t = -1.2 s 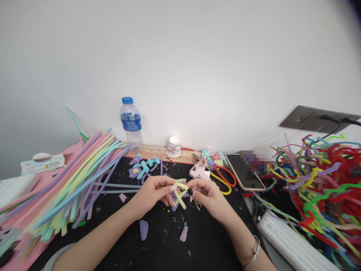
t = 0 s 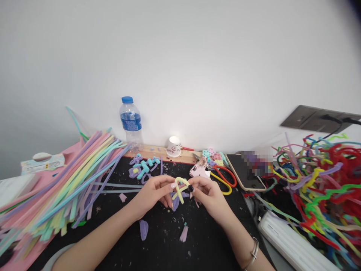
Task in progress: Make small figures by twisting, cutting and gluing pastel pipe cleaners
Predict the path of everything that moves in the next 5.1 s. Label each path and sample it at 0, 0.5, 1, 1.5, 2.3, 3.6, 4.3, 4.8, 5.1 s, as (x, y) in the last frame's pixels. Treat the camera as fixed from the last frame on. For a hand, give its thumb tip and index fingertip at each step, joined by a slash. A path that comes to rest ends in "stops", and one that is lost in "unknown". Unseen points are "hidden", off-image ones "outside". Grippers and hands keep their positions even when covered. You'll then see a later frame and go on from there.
pale yellow pipe cleaner figure: (180, 188) (181, 185) (181, 185) (180, 186) (184, 181) (180, 184) (180, 182) (182, 178) (181, 179)
left hand: (178, 184)/(180, 185) (171, 175)/(175, 177) (167, 171)/(169, 176) (179, 190)/(176, 199) (161, 168)/(158, 179) (173, 191)/(179, 187) (173, 189)/(178, 189) (176, 187)/(175, 197) (177, 183)/(178, 190)
right hand: (189, 188)/(186, 186) (191, 185)/(189, 183) (190, 186)/(189, 183) (188, 188)/(186, 186) (194, 183)/(191, 181) (189, 185)/(187, 184) (189, 184)/(187, 184) (192, 184)/(190, 181) (191, 186)/(187, 183)

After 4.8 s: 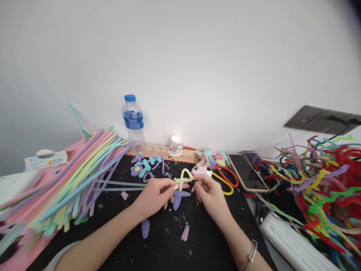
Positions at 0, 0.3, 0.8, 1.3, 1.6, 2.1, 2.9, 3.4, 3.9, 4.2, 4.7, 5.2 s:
pale yellow pipe cleaner figure: (184, 178) (183, 178) (183, 178) (183, 177) (183, 177) (184, 177) (185, 176) (182, 180) (182, 181) (178, 186) stops
left hand: (178, 186)/(177, 196) (178, 182)/(179, 189) (178, 182)/(178, 188) (177, 181)/(177, 188) (176, 180)/(175, 186) (174, 180)/(172, 184) (165, 168)/(158, 180) (169, 173)/(171, 168) (170, 173)/(169, 170) (175, 182)/(177, 171) (177, 186)/(178, 183) (178, 189)/(176, 185)
right hand: (194, 184)/(192, 180) (192, 185)/(189, 182) (192, 187)/(189, 183) (193, 184)/(191, 181) (193, 184)/(191, 181) (195, 182)/(193, 180) (195, 181)/(193, 179) (192, 186)/(190, 184) (192, 185)/(189, 184) (189, 189)/(185, 188) (190, 191)/(184, 187) (191, 186)/(189, 186)

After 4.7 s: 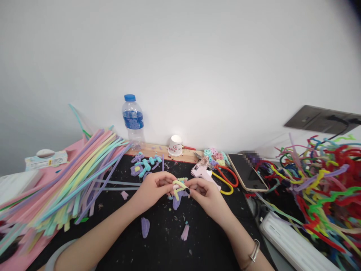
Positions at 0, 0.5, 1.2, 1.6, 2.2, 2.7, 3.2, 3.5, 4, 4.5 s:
pale yellow pipe cleaner figure: (178, 187) (180, 187) (181, 189) (181, 190) (181, 190) (181, 191) (181, 191) (181, 192) (179, 181) (175, 174)
left hand: (177, 186)/(178, 183) (178, 188)/(176, 185) (180, 190)/(176, 190) (179, 189)/(180, 191) (179, 187)/(180, 189) (177, 187)/(181, 189) (180, 188)/(182, 190) (179, 189)/(181, 191) (176, 179)/(176, 180) (172, 174)/(171, 175)
right hand: (190, 191)/(184, 187) (191, 185)/(189, 186) (191, 186)/(189, 187) (191, 187)/(188, 188) (191, 188)/(187, 190) (191, 187)/(188, 189) (191, 187)/(187, 189) (191, 187)/(186, 188) (200, 178)/(200, 185) (202, 177)/(203, 182)

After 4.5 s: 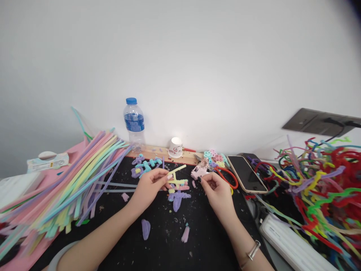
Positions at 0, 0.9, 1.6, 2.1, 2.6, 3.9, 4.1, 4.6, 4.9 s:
pale yellow pipe cleaner figure: (175, 175) (172, 171) (165, 164) (171, 169) (174, 171) (174, 175) stops
pink hot glue gun: (200, 171) (200, 171) (200, 171) (200, 171) (209, 164) (198, 180) stops
left hand: (172, 176)/(172, 176) (169, 172)/(168, 172) (162, 166)/(162, 165) (168, 170)/(168, 169) (170, 172)/(170, 173) (171, 176)/(171, 177) stops
right hand: (202, 179)/(203, 184) (203, 177)/(205, 183) (208, 175)/(211, 176) (207, 177)/(208, 170) (211, 174)/(208, 171) (193, 186)/(197, 195) stops

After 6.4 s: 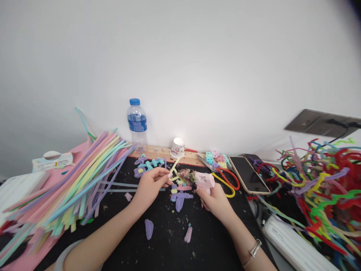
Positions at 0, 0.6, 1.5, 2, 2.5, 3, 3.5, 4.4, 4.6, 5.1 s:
pale yellow pipe cleaner figure: (175, 172) (174, 172) (179, 175) (188, 193) (189, 203) (187, 207) (187, 200) (187, 196) stops
pink hot glue gun: (201, 180) (200, 180) (207, 168) (198, 172) stops
left hand: (172, 174)/(171, 175) (171, 174)/(170, 173) (174, 176)/(173, 176) (182, 191)/(181, 191) (186, 200)/(185, 198) (184, 203)/(182, 203) (184, 196)/(180, 199) (186, 197)/(183, 195) (185, 193)/(182, 194) (185, 192)/(182, 194)
right hand: (196, 187)/(202, 195) (196, 187)/(203, 198) (208, 179)/(208, 169) (207, 179)/(205, 168) (196, 186)/(197, 192) (195, 189)/(193, 194) (196, 188)/(190, 190) (196, 187)/(193, 192) stops

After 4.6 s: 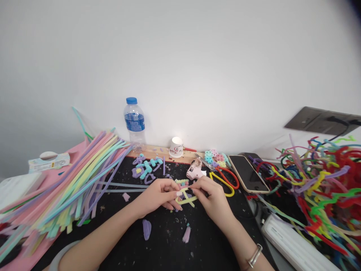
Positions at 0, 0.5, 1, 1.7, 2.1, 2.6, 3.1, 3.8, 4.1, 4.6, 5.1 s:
pale yellow pipe cleaner figure: (186, 196) (185, 196) (185, 196) (184, 196) (185, 197) (183, 195) (181, 187) (185, 186) stops
left hand: (183, 193)/(180, 194) (183, 191)/(180, 194) (182, 190)/(181, 195) (182, 191)/(181, 194) (182, 192)/(181, 196) (181, 190)/(181, 194) (179, 186)/(180, 188) (178, 188)/(181, 188) (179, 189)/(182, 190) (178, 191)/(179, 191) (176, 192)/(180, 194)
right hand: (194, 187)/(191, 193) (193, 187)/(190, 193) (193, 188)/(189, 192) (193, 190)/(192, 195) (192, 192)/(193, 197) (192, 191)/(194, 197) (191, 188)/(193, 200) (188, 189)/(188, 207) (188, 190)/(188, 207) (187, 189)/(184, 205) (186, 190)/(182, 204)

